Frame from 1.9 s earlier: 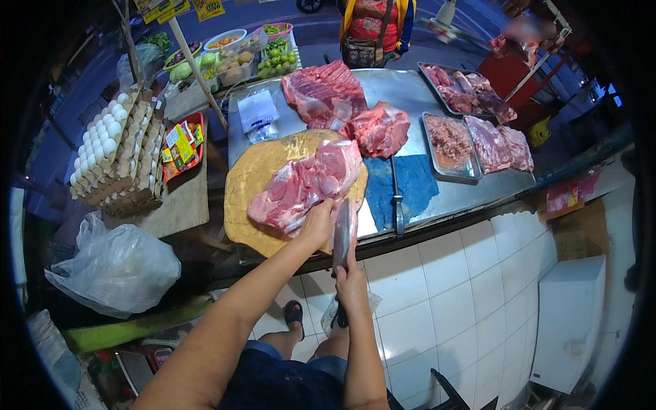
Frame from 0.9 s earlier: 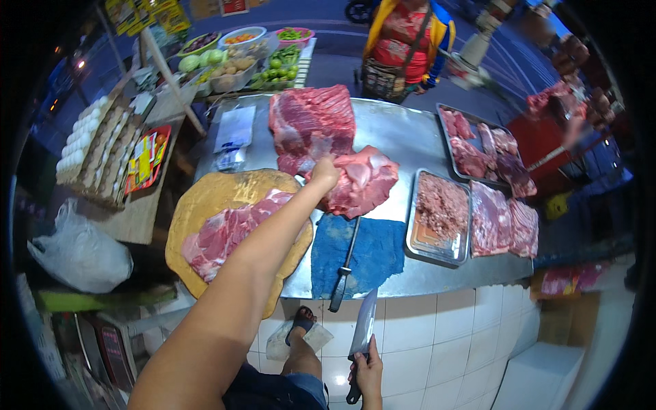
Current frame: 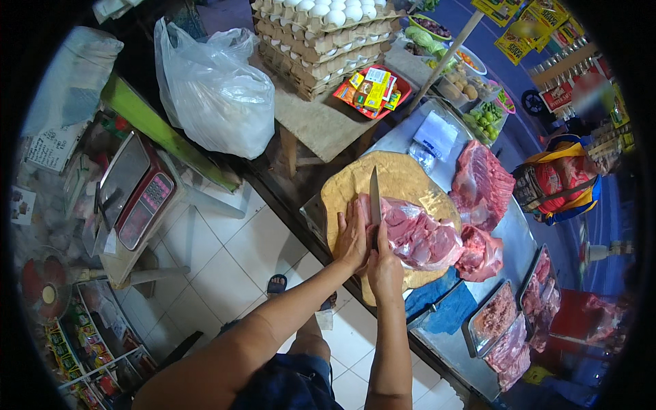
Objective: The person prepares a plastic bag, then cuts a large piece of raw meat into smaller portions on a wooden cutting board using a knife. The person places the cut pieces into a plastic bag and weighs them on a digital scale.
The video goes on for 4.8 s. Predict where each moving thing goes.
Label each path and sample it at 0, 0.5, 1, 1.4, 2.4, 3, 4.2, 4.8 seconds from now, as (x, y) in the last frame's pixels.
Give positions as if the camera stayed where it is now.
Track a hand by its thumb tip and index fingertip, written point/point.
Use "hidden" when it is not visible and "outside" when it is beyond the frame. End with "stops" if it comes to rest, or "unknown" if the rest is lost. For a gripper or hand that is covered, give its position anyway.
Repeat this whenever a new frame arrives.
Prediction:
large black-handled butcher knife: (375, 210) (376, 220) (379, 236) (376, 221) (371, 246) (367, 219) (366, 234) (367, 214)
fatty pork strip: hidden hidden hidden hidden (365, 222) (356, 216) (355, 220) (352, 211)
left hand: (374, 225)/(356, 200) (372, 218)/(362, 193) (371, 223)/(361, 197) (372, 216)/(365, 211) (365, 214)/(360, 214) (353, 208)/(350, 209) (359, 200)/(356, 197) (352, 241)/(358, 232)
right hand: (375, 252)/(387, 221) (383, 262)/(387, 230) (379, 274)/(387, 240) (374, 259)/(386, 228) (367, 280)/(381, 249) (363, 263)/(376, 233) (365, 266)/(373, 238) (362, 262)/(375, 230)

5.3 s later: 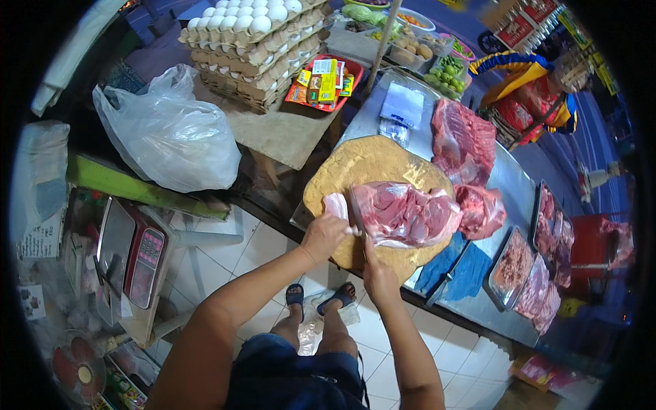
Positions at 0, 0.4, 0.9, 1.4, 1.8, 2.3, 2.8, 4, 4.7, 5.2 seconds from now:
large black-handled butcher knife: (359, 223) (375, 307) (421, 330) (396, 321) (387, 310) (393, 286) (397, 281) (401, 277) (390, 278) (380, 280)
fatty pork strip: (336, 212) (315, 249) (405, 265) (398, 265) (399, 257) (397, 253) (392, 251) (388, 253) (388, 252) (397, 251)
left hand: (343, 234)/(345, 231) (326, 244)/(331, 246) (385, 297)/(399, 289) (415, 268)/(415, 263) (402, 256)/(410, 241) (414, 256)/(428, 230) (418, 244)/(423, 220) (405, 257)/(416, 230) stops
right hand: (367, 267)/(369, 235) (368, 335)/(385, 312) (408, 343)/(429, 333) (386, 326)/(404, 326) (372, 321)/(395, 316) (382, 298)/(402, 289) (379, 301)/(400, 291) (393, 289)/(415, 280) (378, 289)/(398, 277) (367, 292)/(389, 282)

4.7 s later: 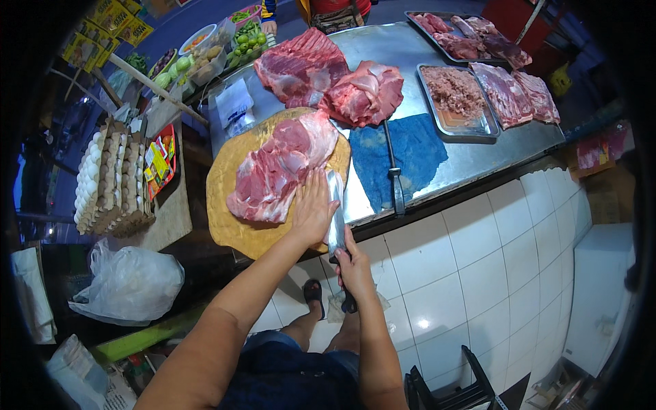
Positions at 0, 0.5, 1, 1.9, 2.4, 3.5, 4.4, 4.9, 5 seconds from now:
large black-handled butcher knife: (337, 228) (335, 237) (332, 271) (425, 269) (444, 254) (320, 177) (243, 262) (208, 299) (206, 301)
fatty pork strip: (328, 208) (334, 199) (338, 202) (376, 103) (364, 92) (197, 364) (175, 381) stops
left hand: (336, 201)/(320, 171) (339, 202)/(324, 170) (338, 197)/(327, 167) (365, 98)/(372, 87) (367, 91)/(343, 90) (183, 368)/(182, 365) (186, 403)/(183, 402) outside outside
right hand: (337, 247)/(345, 220) (334, 257)/(343, 231) (334, 293)/(343, 267) (428, 294)/(437, 268) (449, 276)/(454, 252) (351, 212)/(354, 182) (276, 295)/(271, 266) (235, 335)/(226, 310) (234, 337)/(225, 312)

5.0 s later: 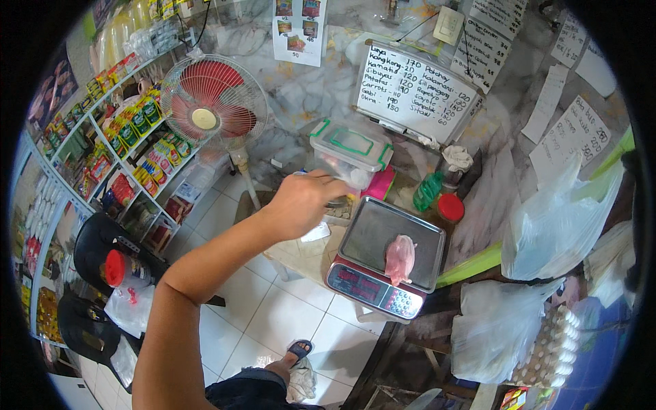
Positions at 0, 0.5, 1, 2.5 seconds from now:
large black-handled butcher knife: (428, 399) (417, 403) (407, 407) outside
dark-handled kitchen knife: (326, 197) (363, 138) (370, 147) (374, 154)
left hand: (326, 202)/(338, 193) (392, 163)/(393, 158) (392, 169)/(397, 160) (384, 324)/(399, 304)
right hand: (388, 391)/(406, 388) (390, 397)/(409, 397) outside outside

